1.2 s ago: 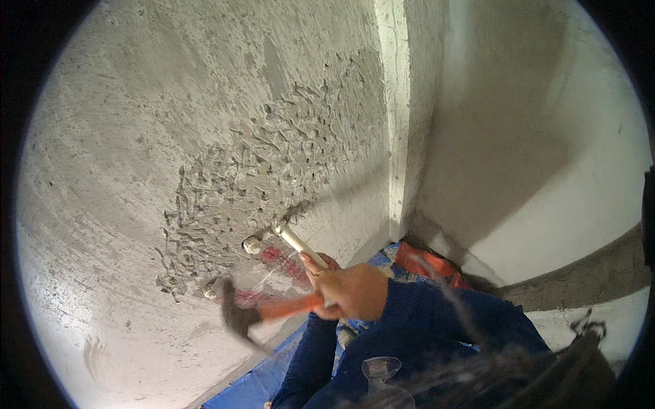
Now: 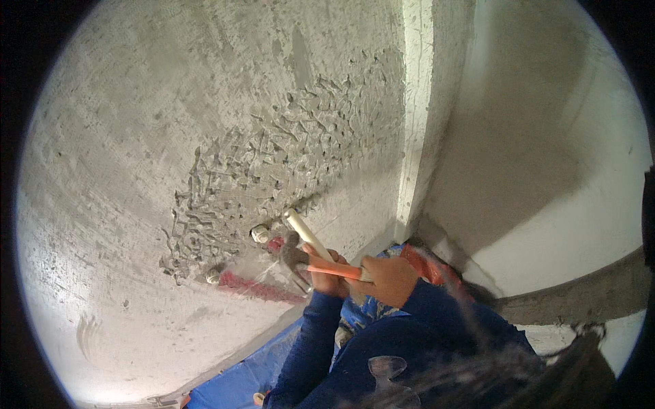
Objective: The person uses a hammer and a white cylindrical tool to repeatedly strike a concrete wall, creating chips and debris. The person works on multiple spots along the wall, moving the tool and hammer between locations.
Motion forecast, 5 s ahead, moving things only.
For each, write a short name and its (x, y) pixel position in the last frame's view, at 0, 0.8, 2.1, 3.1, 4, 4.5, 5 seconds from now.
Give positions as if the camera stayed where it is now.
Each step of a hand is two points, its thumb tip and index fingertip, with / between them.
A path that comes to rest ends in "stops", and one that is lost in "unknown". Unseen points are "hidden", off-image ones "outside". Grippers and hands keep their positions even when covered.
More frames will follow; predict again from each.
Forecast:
claw hammer with orange handle: (325, 268) (398, 240) (372, 224) (366, 235) (404, 203) (393, 223) (383, 231)
white cylindrical chisel tool: (310, 238) (321, 229) (314, 230) (321, 225) (323, 223) (324, 222) (327, 255)
left hand: (306, 248)/(334, 257) (324, 244)/(328, 254) (313, 246)/(314, 256) (324, 241)/(330, 256) (325, 236)/(337, 252) (325, 238)/(339, 253) (335, 271)/(326, 272)
right hand: (351, 284)/(368, 272) (370, 262)/(372, 261) (362, 252)/(365, 257) (363, 248)/(367, 254) (388, 234)/(389, 237) (367, 246)/(370, 249) (380, 257)/(384, 259)

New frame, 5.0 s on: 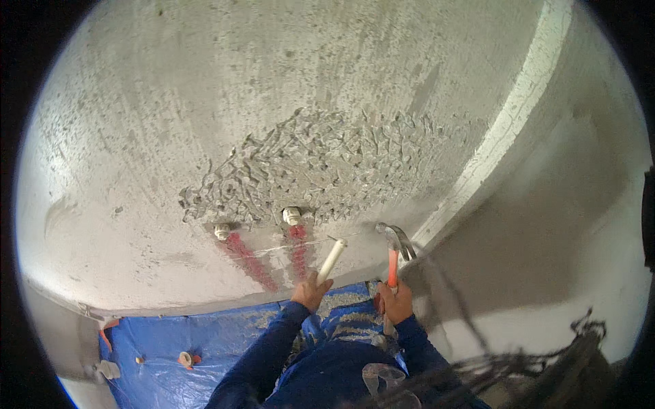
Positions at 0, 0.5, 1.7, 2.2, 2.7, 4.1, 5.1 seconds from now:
claw hammer with orange handle: (393, 266) (431, 257) (396, 256) (407, 261) (412, 274) (414, 278) (406, 253)
white cylindrical chisel tool: (330, 263) (361, 234) (367, 224) (368, 228) (361, 227) (370, 226) (371, 229)
left hand: (331, 280)/(319, 277) (357, 254)/(348, 257) (369, 239)/(357, 244) (366, 242)/(348, 241) (363, 240)/(348, 246) (372, 238)/(363, 255) (372, 252)/(369, 272)
right hand: (380, 286)/(381, 290) (409, 277)/(409, 280) (388, 265)/(389, 270) (392, 272)/(391, 279) (386, 271)/(387, 274) (387, 274)/(388, 274) (391, 277)/(398, 275)

